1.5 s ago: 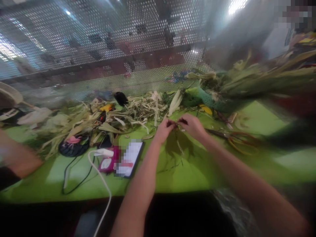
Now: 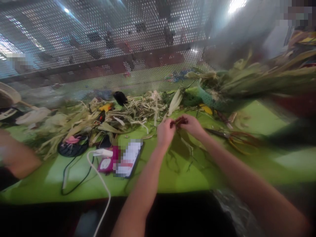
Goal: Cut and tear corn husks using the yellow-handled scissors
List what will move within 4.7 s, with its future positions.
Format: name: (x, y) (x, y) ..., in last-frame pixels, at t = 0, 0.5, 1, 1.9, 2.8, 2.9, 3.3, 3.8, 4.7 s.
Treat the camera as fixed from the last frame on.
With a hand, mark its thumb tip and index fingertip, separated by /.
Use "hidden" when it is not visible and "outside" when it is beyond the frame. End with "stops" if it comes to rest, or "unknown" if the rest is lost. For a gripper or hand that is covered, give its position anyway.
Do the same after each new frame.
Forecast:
left hand: (174, 125)/(176, 124) (176, 124)/(178, 123) (175, 124)/(178, 123) (175, 124)/(177, 123) (174, 123)/(172, 124) (173, 123)/(171, 124) (174, 123)/(172, 124) (173, 117)/(169, 119) (182, 125)/(178, 126)
right hand: (180, 126)/(177, 121) (178, 125)/(176, 123) (179, 124)/(177, 122) (179, 124)/(177, 122) (186, 119)/(186, 120) (186, 118)/(186, 118) (181, 117)/(183, 117) (177, 122)/(179, 120) (178, 119)/(184, 121)

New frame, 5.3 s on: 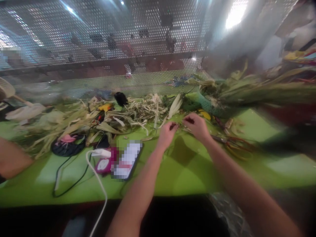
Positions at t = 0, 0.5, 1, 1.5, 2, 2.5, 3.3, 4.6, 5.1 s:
yellow and red handled scissors: (226, 142) (226, 142) (228, 143) (226, 145) (212, 141) (210, 141) (206, 143) (204, 144) (209, 138)
left hand: (178, 126)/(178, 127) (176, 124)/(175, 126) (179, 126)/(178, 126) (179, 126)/(178, 125) (180, 127)/(181, 127) (184, 131)/(185, 130) (183, 130)/(185, 130) (184, 130)/(184, 130) (182, 127)/(181, 127)
right hand: (182, 122)/(184, 123) (225, 135)/(222, 134) (233, 149)/(230, 137) (225, 155)/(222, 140) (212, 149)/(211, 138) (208, 148)/(208, 137) (203, 152)/(202, 142) (201, 152)/(202, 145) (205, 144)/(205, 135)

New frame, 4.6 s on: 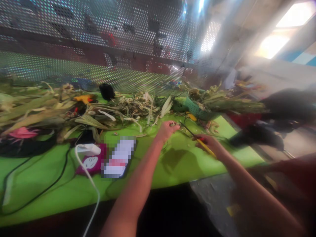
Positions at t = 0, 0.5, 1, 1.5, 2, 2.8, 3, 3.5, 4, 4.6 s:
yellow and red handled scissors: (197, 138) (202, 132) (189, 119) (188, 117) (190, 117) (187, 121) (189, 118) (190, 119) (194, 117) (192, 117)
small corn husk piece with thin strands: (177, 126) (177, 127) (179, 128) (176, 125) (180, 126) (170, 121) (178, 124) (179, 125) stops
left hand: (180, 127)/(178, 127) (179, 124)/(177, 125) (182, 126)/(179, 126) (170, 117)/(168, 121) (181, 127)/(179, 125) (173, 119)/(171, 120) (179, 125)/(177, 125) (179, 125)/(178, 125) (179, 121)/(177, 124) (183, 126)/(180, 126)
right hand: (194, 145)/(193, 141) (199, 137)/(196, 131) (181, 122)/(184, 116) (181, 122)/(183, 115) (184, 121)/(185, 116) (180, 124)/(182, 118) (182, 121)/(183, 116) (182, 122)/(183, 117) (186, 121)/(188, 116) (185, 122)/(186, 116)

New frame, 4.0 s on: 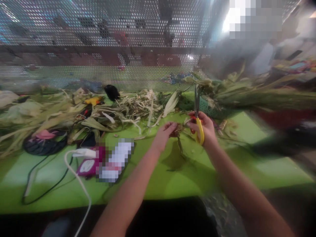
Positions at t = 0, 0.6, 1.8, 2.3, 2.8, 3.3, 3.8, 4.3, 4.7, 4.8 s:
yellow and red handled scissors: (197, 118) (195, 119) (198, 118) (197, 117) (190, 125) (190, 122) (195, 119) (194, 119) (191, 120) (189, 124)
small corn husk piece with thin strands: (180, 128) (180, 128) (180, 127) (180, 126) (179, 128) (179, 127) (176, 124) (181, 127) (174, 122) (167, 119)
left hand: (177, 123)/(178, 126) (183, 130)/(181, 129) (183, 132)/(180, 130) (184, 132)/(181, 130) (179, 132)/(179, 134) (182, 131)/(179, 127) (177, 124)/(176, 125) (182, 127)/(180, 127) (174, 122)/(172, 123) (168, 118)/(167, 118)
right hand: (187, 123)/(190, 117) (185, 125)/(188, 117) (186, 124)/(190, 115) (186, 123)/(189, 115) (180, 129)/(185, 120) (182, 125)/(188, 117) (185, 126)/(190, 117) (183, 124)/(188, 117) (181, 126)/(186, 118) (179, 130)/(184, 121)

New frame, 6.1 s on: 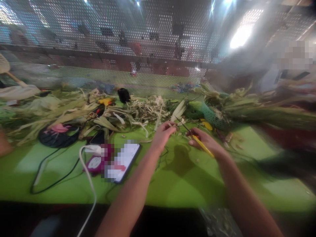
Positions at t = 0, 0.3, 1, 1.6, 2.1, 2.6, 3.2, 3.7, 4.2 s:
yellow and red handled scissors: (194, 136) (193, 136) (192, 136) (193, 137) (200, 132) (200, 128) (200, 129) (197, 131) (203, 131)
small corn husk piece with thin strands: (177, 126) (177, 126) (176, 125) (176, 125) (174, 127) (185, 134) (186, 132) (185, 135) (179, 131)
left hand: (176, 128)/(176, 127) (176, 128)/(175, 126) (176, 128)/(175, 127) (176, 128)/(175, 126) (176, 130)/(176, 127) (188, 138)/(184, 135) (183, 135)/(184, 134) (186, 138)/(185, 136) (176, 124)/(176, 126)
right hand: (187, 141)/(188, 137) (187, 142)/(188, 137) (186, 142)/(187, 138) (187, 142)/(188, 139) (190, 135)/(193, 132) (190, 133)/(194, 127) (189, 135)/(195, 127) (187, 136)/(192, 128) (197, 128)/(202, 125)

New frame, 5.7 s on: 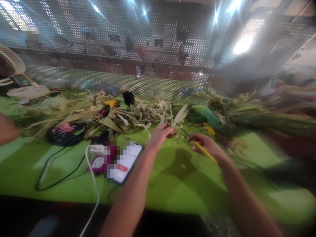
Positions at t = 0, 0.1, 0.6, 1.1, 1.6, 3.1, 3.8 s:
yellow and red handled scissors: (195, 142) (195, 142) (196, 141) (191, 150) (196, 152) stops
small corn husk piece with thin strands: (174, 130) (174, 130) (174, 127) (177, 129) (196, 137) (193, 134) (191, 135)
left hand: (174, 129)/(172, 131) (174, 129)/(172, 131) (173, 128)/(170, 130) (180, 129)/(175, 127) (198, 144)/(195, 145) (192, 138)/(188, 137) (193, 137)/(188, 138)
right hand: (188, 148)/(189, 142) (189, 149)/(189, 142) (189, 145)/(190, 143) (190, 145)/(188, 141) (199, 132)/(201, 133) (195, 134)/(197, 135) (194, 136)/(195, 138)

